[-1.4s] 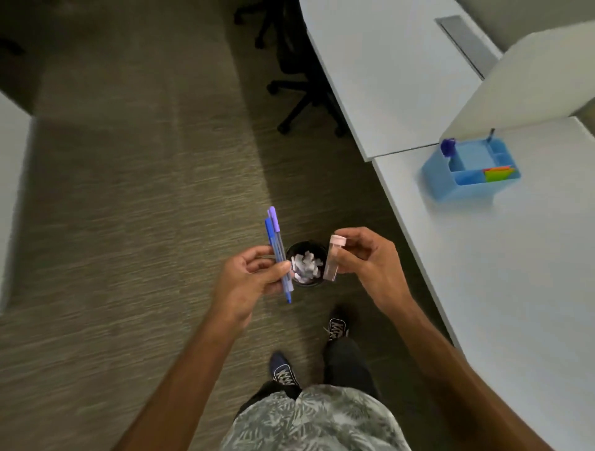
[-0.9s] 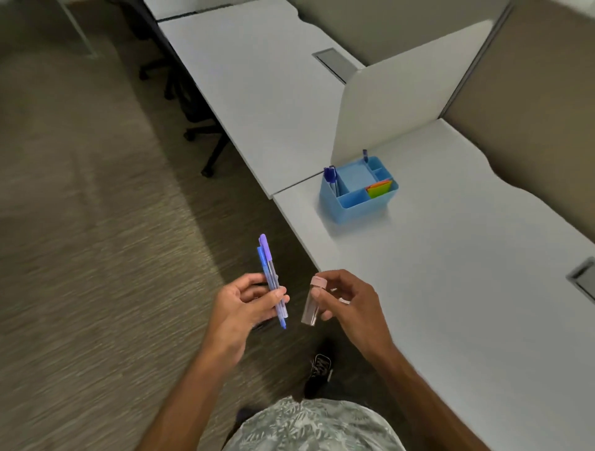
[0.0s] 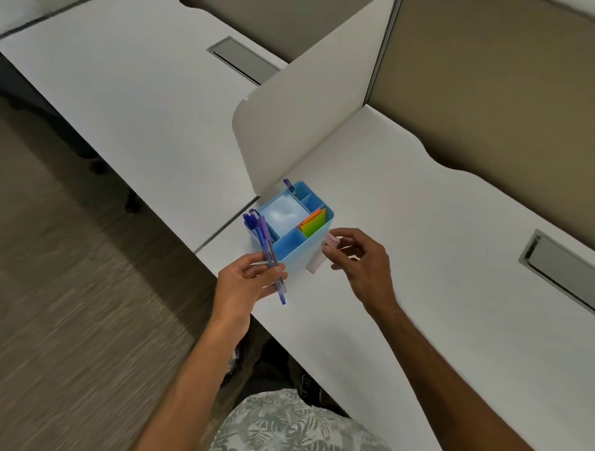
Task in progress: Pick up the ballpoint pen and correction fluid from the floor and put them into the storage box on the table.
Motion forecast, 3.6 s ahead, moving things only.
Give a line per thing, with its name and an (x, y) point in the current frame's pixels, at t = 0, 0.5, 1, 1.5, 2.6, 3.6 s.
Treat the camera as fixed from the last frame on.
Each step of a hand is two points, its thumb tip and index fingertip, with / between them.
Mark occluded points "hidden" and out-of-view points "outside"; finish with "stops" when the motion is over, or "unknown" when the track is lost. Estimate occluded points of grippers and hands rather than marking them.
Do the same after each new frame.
blue and purple ballpoint pens: (271, 259) (268, 224) (263, 217) (263, 220) (301, 180) (301, 182)
small clear correction fluid bottle with pink cap: (322, 254) (321, 193) hidden hidden hidden (299, 184)
left hand: (282, 267)/(274, 255) (275, 233)/(269, 224) (269, 226)/(264, 218) (269, 229)/(264, 222) (270, 210)/(263, 195) (278, 206)/(261, 174)
right hand: (327, 242)/(333, 231) (320, 189)/(322, 186) (310, 202)/(315, 201) (308, 197)/(313, 197) (309, 170)/(312, 167) (305, 173)/(312, 168)

